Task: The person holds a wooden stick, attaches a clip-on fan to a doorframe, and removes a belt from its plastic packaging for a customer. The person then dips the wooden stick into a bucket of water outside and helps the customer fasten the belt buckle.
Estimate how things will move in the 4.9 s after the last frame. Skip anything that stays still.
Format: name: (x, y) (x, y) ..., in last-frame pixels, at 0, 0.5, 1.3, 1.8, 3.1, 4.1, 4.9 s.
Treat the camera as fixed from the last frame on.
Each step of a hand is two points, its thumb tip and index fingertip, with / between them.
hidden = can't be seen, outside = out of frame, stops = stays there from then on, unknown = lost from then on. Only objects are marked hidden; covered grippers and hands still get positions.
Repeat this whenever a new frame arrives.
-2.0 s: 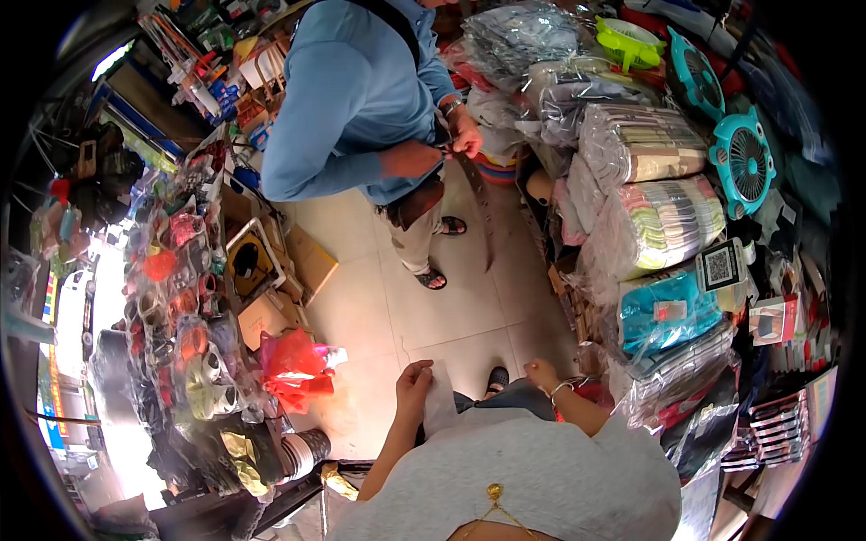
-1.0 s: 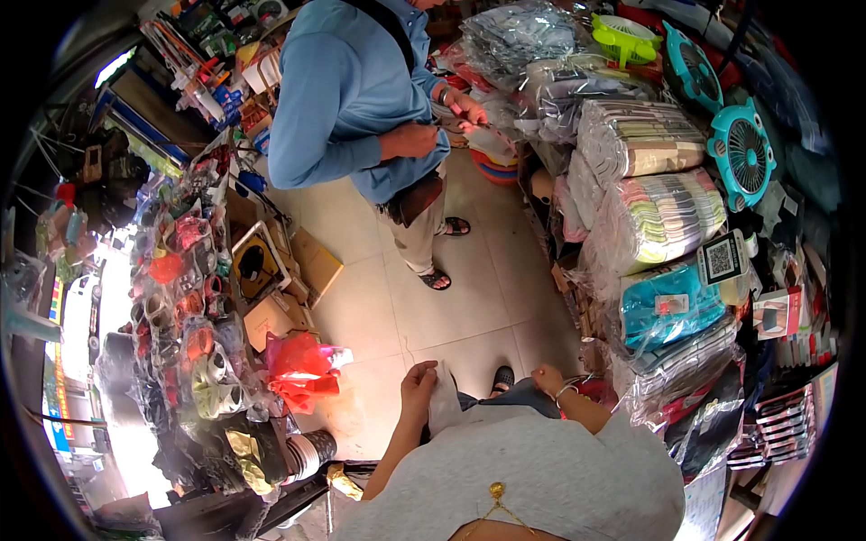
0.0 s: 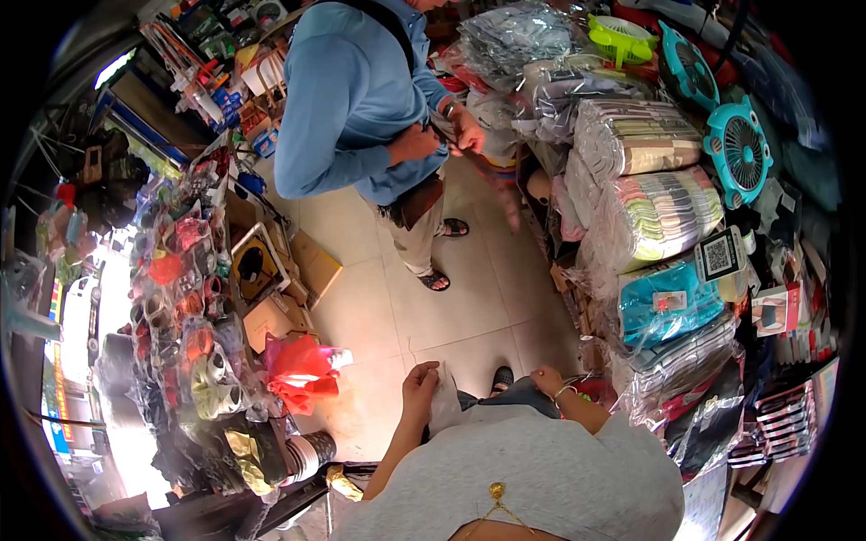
clear plastic wrapper: (445, 398) (445, 399) (457, 383) (408, 351) (309, 193) (288, 99) (225, 130)
left hand: (435, 372)/(437, 365) (435, 375)/(437, 368) (413, 366)/(413, 361) (318, 349)/(319, 347) (220, 176)/(220, 178) (192, 142)/(190, 149) (174, 143)/(176, 144)
right hand: (530, 373)/(534, 379) (530, 375)/(534, 381) (472, 365)/(469, 366) (359, 338)/(363, 341) (269, 146)/(271, 149) (263, 86)/(264, 86) (206, 117)/(207, 117)

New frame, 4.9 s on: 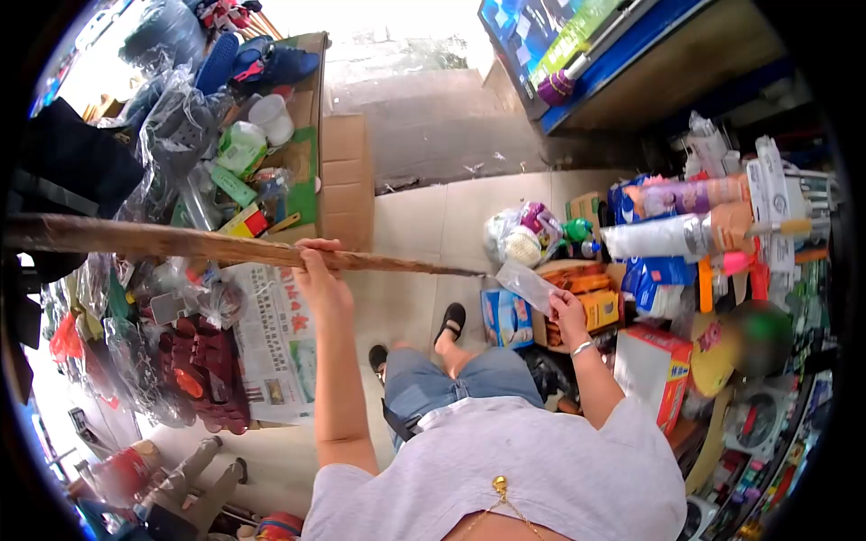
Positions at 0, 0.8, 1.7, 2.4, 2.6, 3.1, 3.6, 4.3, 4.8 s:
clear plastic wrapper: (528, 285) (515, 148) (332, 37) (252, 58) stops
long wooden stick: (271, 253) outside outside outside outside outside outside outside outside
left hand: (306, 249)/(316, 245) outside outside outside outside unknown
right hand: (551, 298)/(550, 299) (530, 115)/(531, 115) outside (283, 13)/(285, 15) (325, 24)/(324, 28) (385, 14)/(385, 17) (409, 23)/(409, 27) (404, 19)/(404, 22) (399, 14)/(398, 18)

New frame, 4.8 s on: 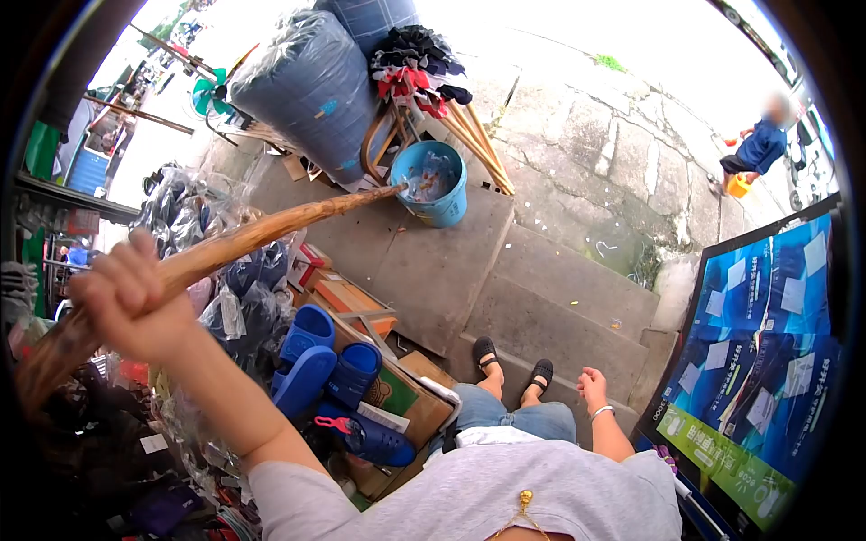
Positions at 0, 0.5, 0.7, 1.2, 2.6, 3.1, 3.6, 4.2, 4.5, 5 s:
long wooden stick: (223, 249) (240, 191) (230, 188) (237, 213) (192, 242) outside hidden hidden hidden outside
left hand: (90, 286)/(114, 310) (311, 167)/(311, 180) (246, 150)/(246, 170) (334, 170)/(330, 180) unknown
right hand: (583, 376)/(582, 370) (586, 390)/(585, 385) (587, 391)/(587, 386) (582, 388)/(582, 382) (589, 410)/(588, 404) (618, 416)/(623, 400) outside unknown

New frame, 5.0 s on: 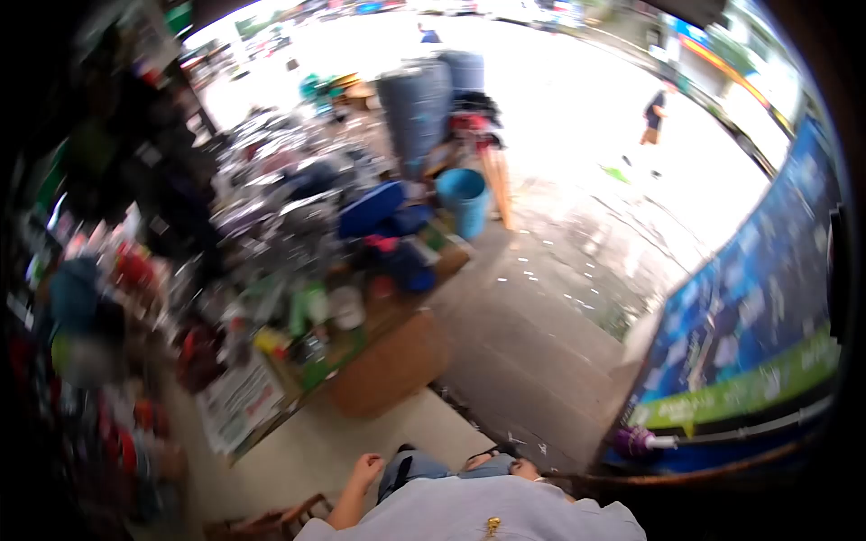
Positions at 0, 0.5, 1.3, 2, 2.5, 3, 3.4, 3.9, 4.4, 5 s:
left hand: (378, 460)/(375, 456) (324, 539)/(323, 539) outside outside (179, 527)/(184, 527) (164, 523)/(165, 523) (126, 505)/(128, 505) (126, 447)/(128, 448) (123, 445)/(125, 446) (119, 436)/(121, 437)
right hand: (515, 464)/(517, 462) (440, 432)/(441, 428) (276, 480)/(283, 476) (212, 466)/(218, 466) (150, 444)/(154, 445) (153, 439)/(158, 438) (138, 442)/(143, 441) (132, 396)/(137, 397) (124, 408)/(129, 409) (87, 379)/(89, 372)

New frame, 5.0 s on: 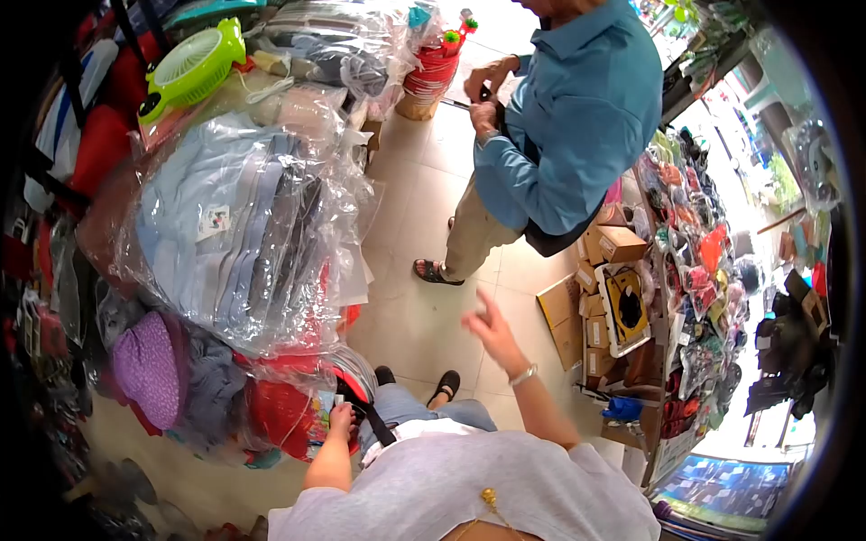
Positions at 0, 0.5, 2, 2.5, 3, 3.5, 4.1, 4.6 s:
left hand: (348, 403)/(350, 403) (347, 405)/(349, 406) (361, 387)/(364, 387) (358, 397)/(360, 397) (366, 395)/(368, 395) (367, 397)/(370, 399) (366, 393)/(367, 393) (360, 402)/(363, 403)
right hand: (474, 327)/(479, 301) (480, 403)/(480, 399) (493, 403)/(491, 402) (495, 398)/(493, 397) (494, 397)/(492, 397) (499, 398)/(496, 399) (495, 394)/(492, 394) (491, 383)/(489, 385)

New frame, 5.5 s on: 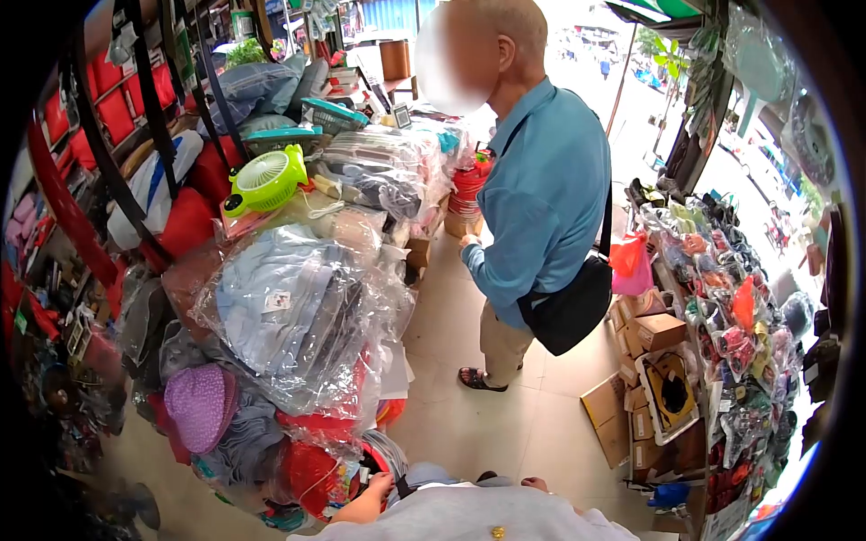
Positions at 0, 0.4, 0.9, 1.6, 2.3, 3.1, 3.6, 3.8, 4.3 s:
left hand: (392, 474)/(394, 477) (390, 473)/(390, 475) (389, 469)/(391, 470) (393, 473)/(395, 474) (393, 471)/(393, 474) (389, 479)/(392, 481) (424, 479)/(423, 476) (428, 479)/(427, 476) (408, 477)/(409, 475)

